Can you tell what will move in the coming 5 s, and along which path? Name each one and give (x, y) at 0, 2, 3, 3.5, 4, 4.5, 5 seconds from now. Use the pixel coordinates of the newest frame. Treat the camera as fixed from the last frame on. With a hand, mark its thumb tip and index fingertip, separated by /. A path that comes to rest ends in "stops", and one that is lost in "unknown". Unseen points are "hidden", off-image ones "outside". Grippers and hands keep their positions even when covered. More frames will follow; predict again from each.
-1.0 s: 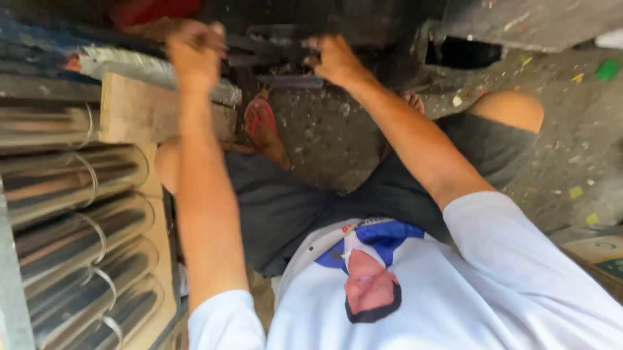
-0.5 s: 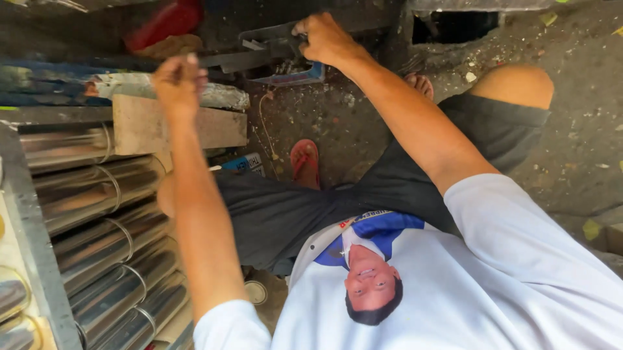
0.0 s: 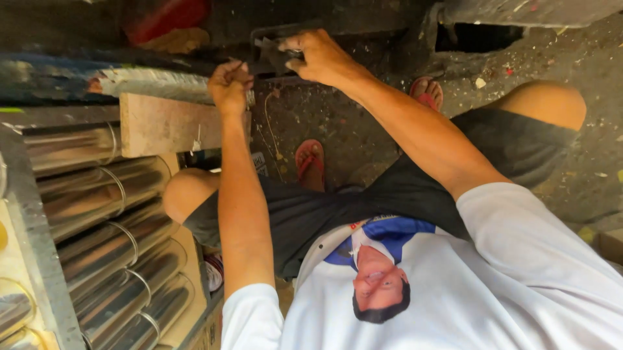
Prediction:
narrow metal mixing spatula: (261, 68) (240, 61) (226, 64) (209, 68) (223, 60) (250, 58) (248, 59)
small dirty paintbrush: (280, 56) hidden (268, 50) (261, 46) (267, 45) (261, 50) (290, 51)
left hand: (245, 65)/(243, 63) (203, 66)/(205, 65) (189, 83)/(195, 75) (163, 82)/(168, 79) (193, 61)/(196, 62) (231, 50)/(235, 53) (216, 50)/(218, 50)

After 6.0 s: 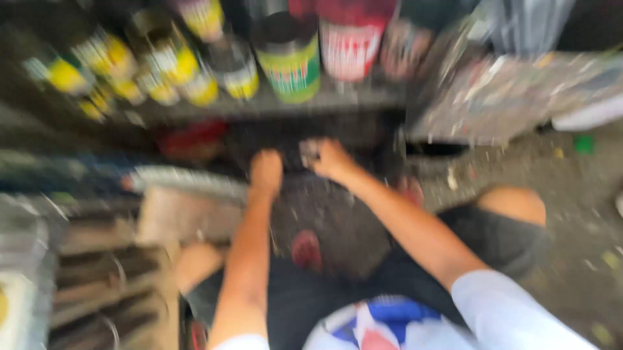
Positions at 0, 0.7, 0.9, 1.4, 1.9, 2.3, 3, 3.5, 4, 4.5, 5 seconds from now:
narrow metal mixing spatula: (276, 163) (257, 166) (255, 165) (248, 163) (266, 178) (253, 169) (206, 188) (215, 113) (257, 133) (274, 78) (97, 114)
small dirty paintbrush: (307, 154) (304, 157) (291, 160) (318, 162) stops
red, white and blue rag: (352, 10) (352, 10) (352, 10) (352, 10) outside (321, 96) (285, 122) (351, 166) (285, 212) (282, 230) (331, 223)
left hand: (271, 162)/(275, 166) (220, 167)/(223, 173) (264, 162)/(265, 166) (206, 189)/(209, 194) (220, 208)/(222, 215) (197, 202)/(197, 217) (107, 296)/(124, 301) (122, 251)/(143, 260) (228, 275)/(238, 271) (249, 251)/(246, 251) (286, 186)/(303, 184)
right hand: (301, 162)/(305, 152) (307, 159)/(304, 151) (293, 165)/(289, 154) (314, 165)/(328, 160) (319, 5)/outside (343, 99)/(343, 97) (275, 122)/(255, 117) (465, 144)/(437, 86) (334, 110)/(285, 68) (264, 169)/(252, 139) (299, 194)/(302, 139)

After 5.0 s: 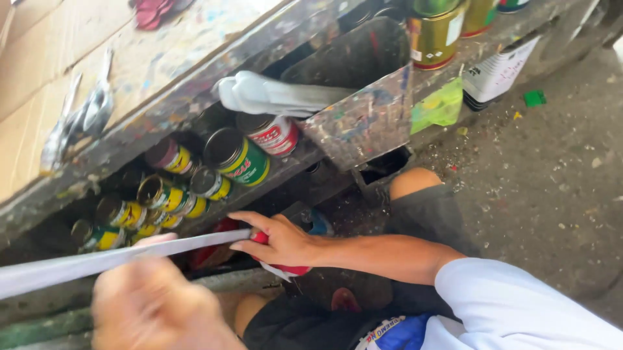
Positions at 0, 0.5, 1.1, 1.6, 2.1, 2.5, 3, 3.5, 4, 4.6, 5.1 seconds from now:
narrow metal mixing spatula: (122, 256) (261, 54) hidden hidden hidden hidden (335, 81) stops
wide metal mixing spatula: hidden hidden hidden hidden (275, 246) (274, 242) (274, 237) (274, 231) (274, 239) (282, 230) (285, 228)
small dirty paintbrush: (296, 223) (296, 223) (296, 223) (296, 223) (296, 223) (292, 221) (286, 218) (281, 215) (291, 223) (290, 211) (290, 211)
red, white and blue rag: (280, 261) (301, 261) (271, 232) (257, 174) (253, 152) (249, 134) stops
left hand: (147, 240)/(170, 237) (326, 57)/(326, 56) (268, 245)/(269, 223) (264, 274)/(249, 247) (261, 246)/(256, 252) (281, 231)/(281, 235) (275, 224)/(272, 226) (262, 231)/(261, 232) (255, 243)/(256, 245) (281, 240)/(283, 230) (281, 236)/(284, 230)
right hand: (239, 248)/(230, 214) (260, 249)/(251, 225) (271, 203)/(262, 196) (243, 170)/(246, 164) unknown

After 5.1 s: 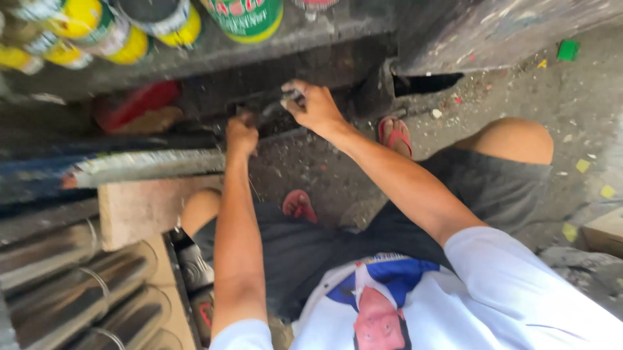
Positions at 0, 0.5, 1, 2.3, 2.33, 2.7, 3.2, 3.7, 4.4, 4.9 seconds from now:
small dirty paintbrush: (282, 102) (272, 116) (285, 121) (277, 116) (278, 114) (281, 118) (284, 114) (289, 99) stops
left hand: (254, 128)/(258, 120) (252, 125)/(258, 119) (237, 124)/(238, 119) (222, 122)/(228, 117) (231, 121)/(238, 117) (253, 123)/(259, 112) (255, 116)/(257, 115) (250, 123)/(258, 117) (252, 119)/(258, 114) (214, 118)/(216, 113)
right hand: (287, 105)/(284, 93) (276, 118)/(270, 109) (285, 118)/(282, 104) (280, 113)/(271, 106) (278, 114)/(269, 105) (283, 121)/(273, 111) (289, 116)/(281, 107) (290, 101)/(288, 86) (287, 100)/(284, 86) (281, 100)/(281, 85)

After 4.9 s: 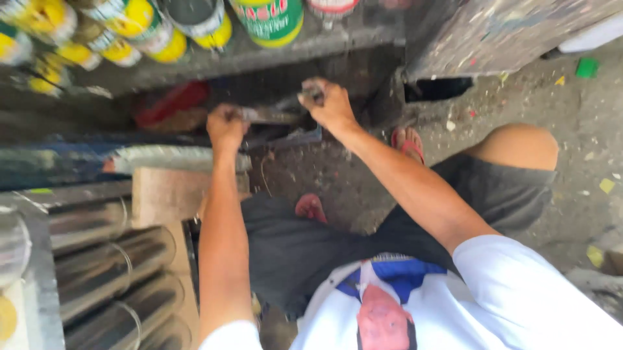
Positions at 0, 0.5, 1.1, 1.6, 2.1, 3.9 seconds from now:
wide metal mixing spatula: (271, 117) (261, 117) (272, 117) (291, 115) hidden (239, 125)
small dirty paintbrush: (305, 96) (290, 104) (298, 109) (307, 112) (303, 104) (306, 124)
left hand: (239, 114)/(241, 110) (224, 118)/(228, 117) (244, 117)/(247, 113) (273, 94)/(285, 108) (279, 106)/(280, 107) (199, 132)/(196, 128)
right hand: (301, 98)/(301, 84) (290, 106)/(291, 93) (297, 110)/(291, 102) (308, 115)/(302, 105) (304, 107)/(299, 96) unknown

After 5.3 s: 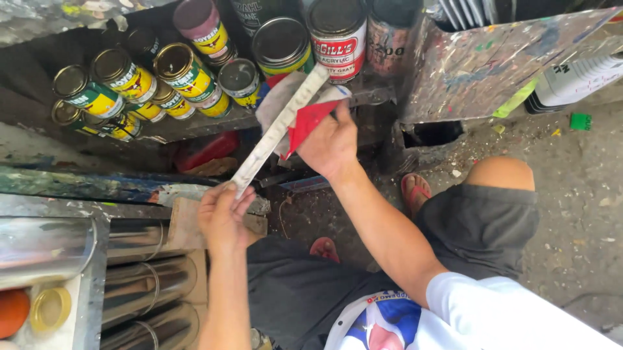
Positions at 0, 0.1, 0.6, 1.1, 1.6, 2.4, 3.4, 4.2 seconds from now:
wide metal mixing spatula: (280, 126) (281, 126) (287, 127) (304, 88) (306, 85) (311, 77) (331, 76) (290, 95)
red, white and blue rag: (300, 112) (286, 116) (316, 68) (273, 131) (280, 133) (298, 134) (313, 125) (316, 148)
left hand: (235, 186)/(230, 186) (242, 182)/(238, 182) (255, 178)/(254, 177) (267, 153)/(243, 139) (278, 140)/(279, 152) (264, 162)/(279, 130) (324, 169)/(326, 157) (307, 167)/(283, 139)
right hand: (343, 92)/(301, 88) (315, 96)/(293, 96) (326, 46)/(311, 54) (277, 123)/(276, 116) (280, 124)/(281, 124) (298, 120)/(296, 120) (305, 122)/(301, 122) (302, 141)/(298, 142)

